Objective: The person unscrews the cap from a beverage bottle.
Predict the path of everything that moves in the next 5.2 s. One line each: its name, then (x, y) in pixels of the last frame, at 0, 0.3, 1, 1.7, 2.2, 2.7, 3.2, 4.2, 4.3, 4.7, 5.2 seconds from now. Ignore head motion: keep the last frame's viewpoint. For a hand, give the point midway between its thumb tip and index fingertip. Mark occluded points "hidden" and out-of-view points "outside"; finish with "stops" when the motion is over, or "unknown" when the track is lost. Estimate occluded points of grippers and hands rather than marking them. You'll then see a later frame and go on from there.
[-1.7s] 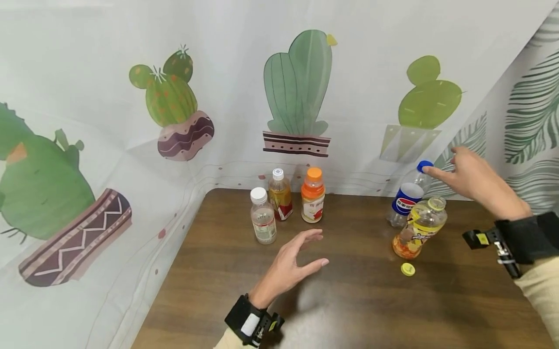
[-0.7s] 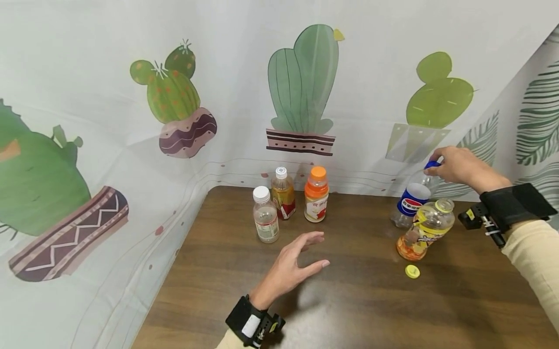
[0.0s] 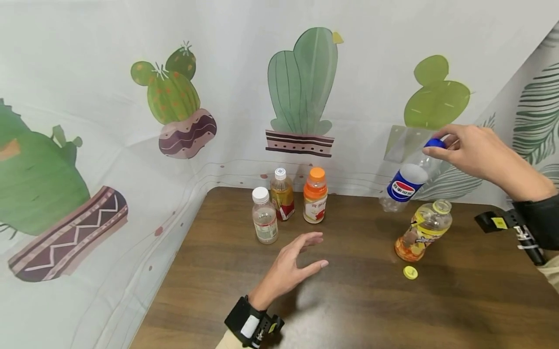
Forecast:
clear Pepsi bottle with blue label: (407, 182) (391, 194) (350, 254) (329, 265) (328, 260) (330, 262) (335, 269) (335, 270) (334, 269) stops
blue bottle cap: (435, 146) (418, 152) (367, 214) (344, 231) (352, 226) (352, 225) (351, 226) (352, 230) (352, 231) (356, 233) (352, 228)
left hand: (320, 247) (321, 246) (330, 255) (331, 267) (327, 261) (332, 265) (335, 270) (336, 276) (334, 273) stops
right hand: (422, 145) (405, 154) (354, 219) (337, 236) (343, 228) (343, 228) (341, 231) (345, 226) (353, 214) (347, 238) (340, 231)

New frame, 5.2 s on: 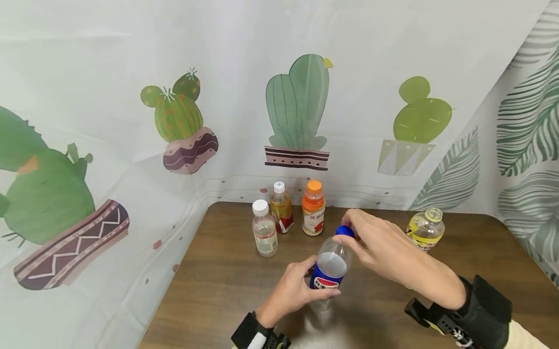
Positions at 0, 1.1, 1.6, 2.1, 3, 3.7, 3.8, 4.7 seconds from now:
blue bottle cap: (345, 233) (350, 238) (353, 240) stops
right hand: (335, 236) (345, 240) (347, 247) (343, 246) (349, 250) (342, 248) (343, 249) (349, 250)

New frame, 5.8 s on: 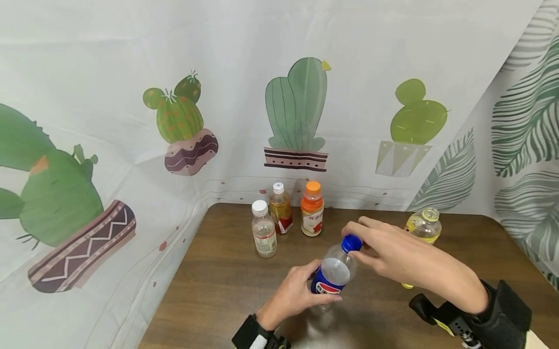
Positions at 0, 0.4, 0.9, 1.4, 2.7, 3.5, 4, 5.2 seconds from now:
right hand: (341, 250) (337, 239) (343, 249) (339, 249) (341, 246) (339, 247) (346, 241) (344, 243)

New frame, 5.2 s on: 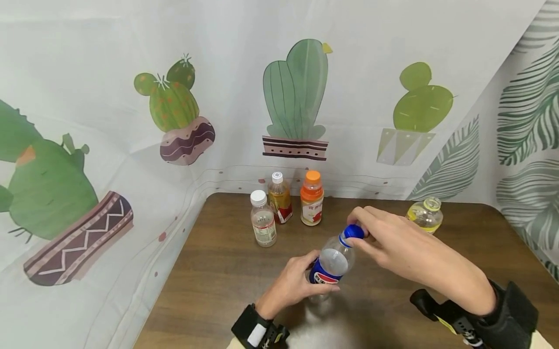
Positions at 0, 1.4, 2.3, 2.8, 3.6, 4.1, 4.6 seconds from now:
clear Pepsi bottle with blue label: (330, 266) (319, 257) (320, 256) (320, 256) (319, 253) (315, 252) (326, 240)
blue bottle cap: (354, 233) (370, 251) (365, 274) stops
left hand: (330, 273) (320, 259) (322, 260) (321, 259) (320, 257) (320, 257) (318, 247)
right hand: (345, 237) (363, 254) (359, 273) (359, 274) (340, 235) (317, 236) (329, 224)

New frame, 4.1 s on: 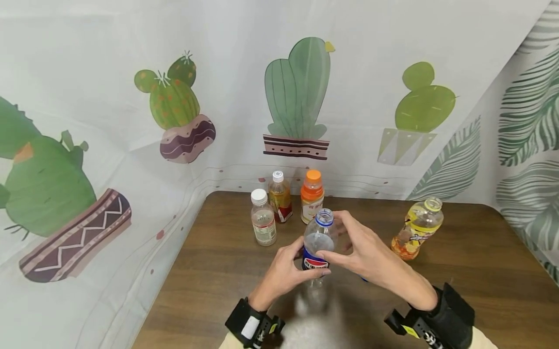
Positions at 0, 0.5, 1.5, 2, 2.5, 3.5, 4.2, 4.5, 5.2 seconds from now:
clear Pepsi bottle with blue label: (317, 252) (328, 239) (371, 223) (374, 224) (367, 223) stops
orange juice bottle with orange cap: (312, 198) (312, 198) (312, 198) (312, 198) (312, 198) (313, 199) (312, 199) (314, 200) (330, 223)
left hand: (320, 257) (319, 247) (312, 244) (311, 244) (304, 242) (297, 241) (289, 240) (288, 239) (299, 243)
right hand: (318, 236) (330, 224) (374, 207) (375, 207) (381, 186) (310, 181) (307, 183) (310, 182) (331, 204)

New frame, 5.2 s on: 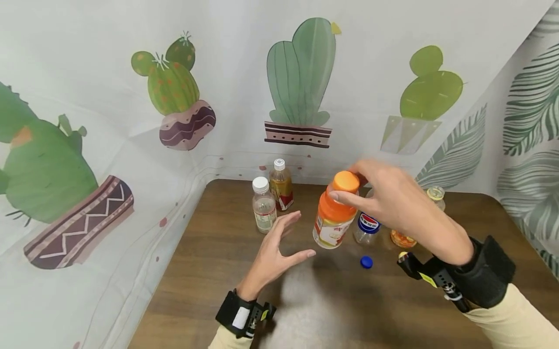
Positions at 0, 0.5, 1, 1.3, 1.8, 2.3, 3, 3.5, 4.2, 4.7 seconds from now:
orange juice bottle with orange cap: (335, 212) (321, 234) (320, 237) (321, 238) (320, 240) (321, 243) (323, 243) (323, 238) (322, 237) (323, 246)
left hand: (301, 232) (320, 239) (320, 242) (320, 242) (319, 242) (320, 247) (322, 246) (321, 241) (321, 240) (322, 249)
right hand: (336, 193) (320, 213) (321, 213) (325, 215) (324, 211) (324, 217) (324, 199) (325, 212) (323, 211) (318, 220)

